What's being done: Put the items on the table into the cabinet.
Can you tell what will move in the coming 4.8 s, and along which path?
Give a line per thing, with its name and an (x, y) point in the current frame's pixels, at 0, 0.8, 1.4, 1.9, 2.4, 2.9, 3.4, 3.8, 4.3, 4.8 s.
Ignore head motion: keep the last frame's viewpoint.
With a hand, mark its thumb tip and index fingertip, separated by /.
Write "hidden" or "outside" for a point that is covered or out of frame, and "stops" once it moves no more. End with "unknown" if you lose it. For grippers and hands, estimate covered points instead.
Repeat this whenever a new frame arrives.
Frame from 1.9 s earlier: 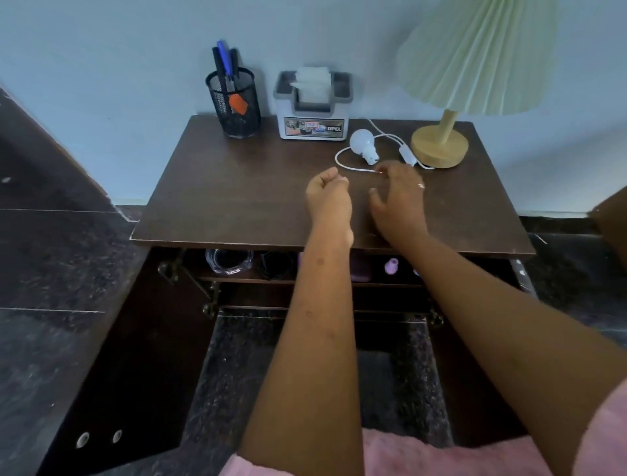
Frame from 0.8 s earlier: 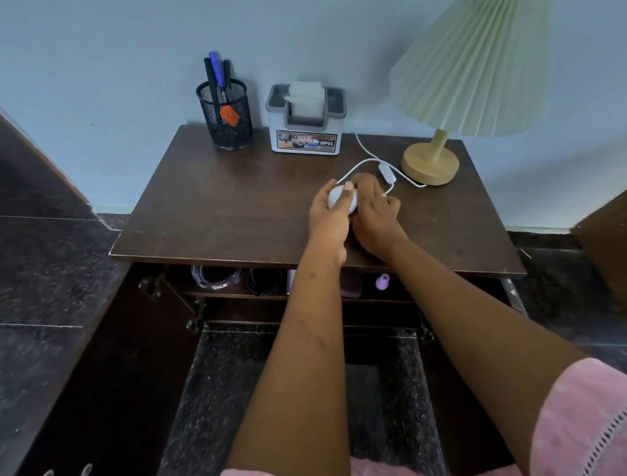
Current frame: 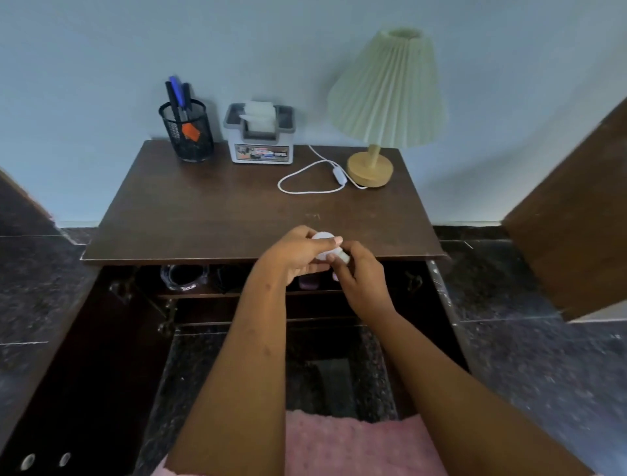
white light bulb: (327, 246) (337, 285) (359, 272) (351, 270) stops
brown right-hinged cabinet door: (431, 324) (431, 324) (431, 324) (431, 324) (431, 324) (431, 324) (431, 324) (431, 324) (431, 324) (426, 339)
left hand: (341, 237)/(328, 239) (344, 277)/(334, 283) (338, 283)/(339, 262) (333, 292)/(339, 265) (334, 292)/(338, 263) (335, 292)/(337, 263) (337, 292)/(340, 264) (347, 289)/(348, 270) (370, 336)/(368, 299) (407, 396)/(403, 359)
right hand: (329, 254)/(332, 251) (338, 299)/(336, 273) (353, 279)/(365, 267) (346, 277)/(356, 271) (347, 271)/(351, 270) (339, 273)/(356, 261) (344, 281)/(359, 267) (342, 280)/(359, 268) (389, 279)/(381, 276) (440, 341)/(447, 335)

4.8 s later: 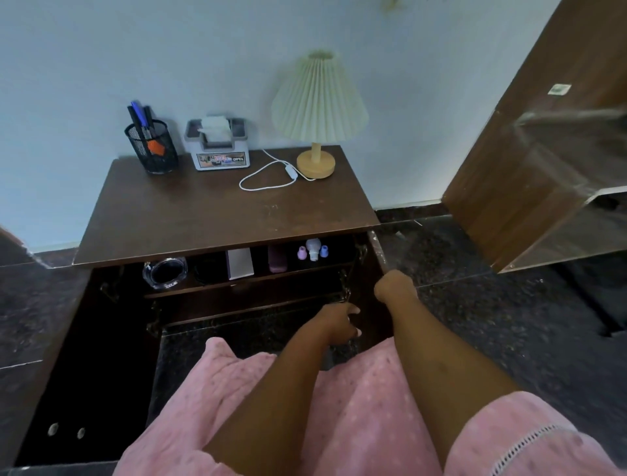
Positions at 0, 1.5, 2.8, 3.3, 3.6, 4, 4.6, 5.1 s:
brown right-hinged cabinet door: (377, 294) (320, 273) (326, 267) stops
brown left-hinged cabinet door: (93, 363) (93, 363) (102, 357) (132, 339) (149, 329) (171, 317) (184, 300) (182, 294)
left hand: (359, 332)/(357, 308) (262, 264)/(254, 256) (30, 341)/(22, 341) unknown
right hand: (383, 289)/(390, 286) (270, 276)/(265, 278) (77, 345)/(88, 313) unknown

